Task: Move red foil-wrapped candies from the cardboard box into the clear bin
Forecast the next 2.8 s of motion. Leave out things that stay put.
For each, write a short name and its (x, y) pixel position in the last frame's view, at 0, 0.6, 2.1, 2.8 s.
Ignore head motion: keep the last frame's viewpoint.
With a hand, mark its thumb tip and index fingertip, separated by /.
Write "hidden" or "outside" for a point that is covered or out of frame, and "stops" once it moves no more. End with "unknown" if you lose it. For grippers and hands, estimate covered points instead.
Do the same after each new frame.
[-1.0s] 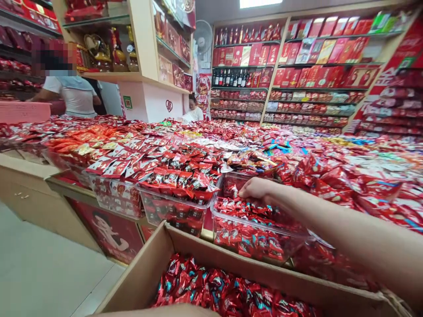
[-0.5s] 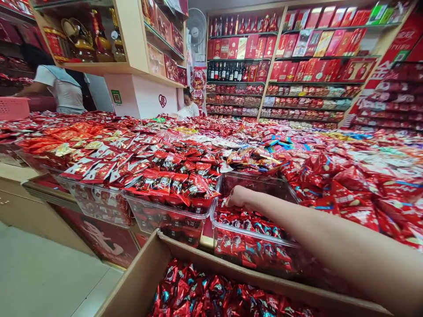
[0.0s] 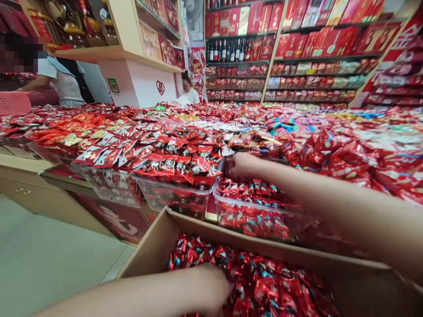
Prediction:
red foil-wrapped candy: hidden (265, 296) (236, 187) hidden
left hand: outside/(218, 307) (259, 299)/(255, 288) unknown
right hand: (230, 172)/(233, 172) (283, 308)/(274, 297) (238, 193)/(239, 193) (279, 280)/(279, 285)

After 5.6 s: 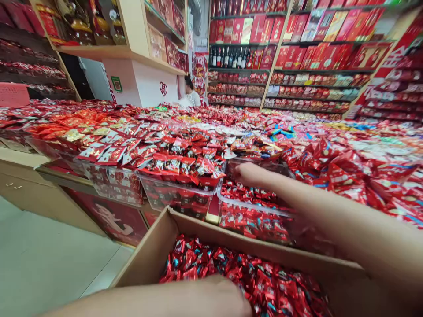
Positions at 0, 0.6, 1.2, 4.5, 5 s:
right hand: (235, 179)/(236, 179) (277, 299)/(272, 305) (268, 290)/(262, 279) (258, 202)/(261, 203) unknown

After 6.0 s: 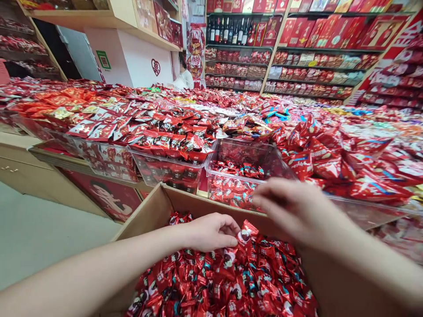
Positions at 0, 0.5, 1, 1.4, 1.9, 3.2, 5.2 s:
red foil-wrapped candy: (247, 232) (253, 239) (255, 233) (236, 168) (235, 170) hidden hidden
red foil-wrapped candy: hidden (239, 241) (237, 260) (232, 261) (232, 263) (242, 238) hidden
left hand: (238, 246)/(239, 240) (244, 249)/(244, 233) (240, 267)/(244, 252) (233, 269)/(240, 258) (233, 269)/(241, 258) (244, 237)/(244, 236) unknown
right hand: (254, 199)/(252, 201) (255, 241)/(260, 239) (257, 238)/(256, 223) (233, 169)/(236, 168) (235, 176)/(236, 175) (243, 243)/(246, 247) (240, 248)/(243, 252)

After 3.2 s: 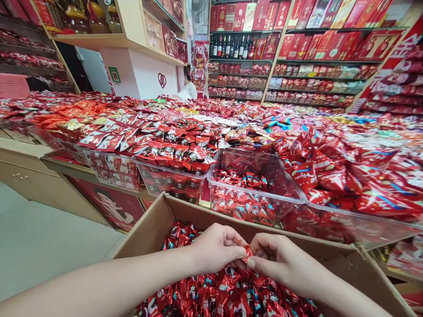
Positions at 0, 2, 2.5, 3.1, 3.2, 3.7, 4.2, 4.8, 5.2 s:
red foil-wrapped candy: hidden hidden (229, 270) (232, 257) (233, 255) (253, 244) (229, 181) hidden hidden
right hand: (247, 259)/(251, 263) (244, 264)/(248, 269) (241, 276)/(240, 282) (238, 254)/(245, 259) (237, 258)/(241, 251) (249, 251)/(248, 243) (224, 195)/(231, 190) (230, 181)/(229, 181) (248, 294)/(248, 295)

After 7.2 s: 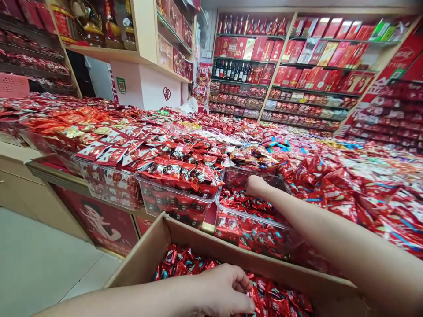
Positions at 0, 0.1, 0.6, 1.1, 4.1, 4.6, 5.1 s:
red foil-wrapped candy: (252, 293) (252, 296) (266, 280) (270, 282) hidden hidden hidden
left hand: (252, 316)/(253, 297) (252, 316)/(253, 299) (269, 292)/(259, 274) (269, 295)/(263, 280) unknown
right hand: (239, 188)/(240, 185) (243, 193)/(245, 191) (242, 185)/(241, 186) (277, 274)/(283, 288) (228, 189)/(231, 189) (231, 174)/(233, 176) outside/(253, 283)

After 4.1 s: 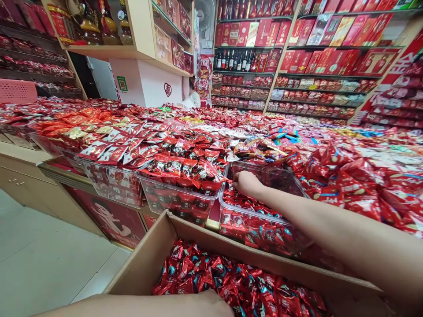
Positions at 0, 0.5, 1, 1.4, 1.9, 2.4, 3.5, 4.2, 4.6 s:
red foil-wrapped candy: hidden hidden hidden (287, 282) (277, 288) (269, 279) (233, 192) hidden hidden
red foil candy with blue patch: hidden hidden hidden (264, 287) (250, 304) hidden outside (257, 285) (268, 286)
right hand: (232, 183)/(235, 184) (234, 169)/(236, 170) outside/(259, 281) (287, 285)/(280, 277) (291, 305)/(285, 303) (282, 294)/(276, 277) (235, 203)/(235, 202) (256, 220)/(255, 220) (274, 299)/(274, 297)

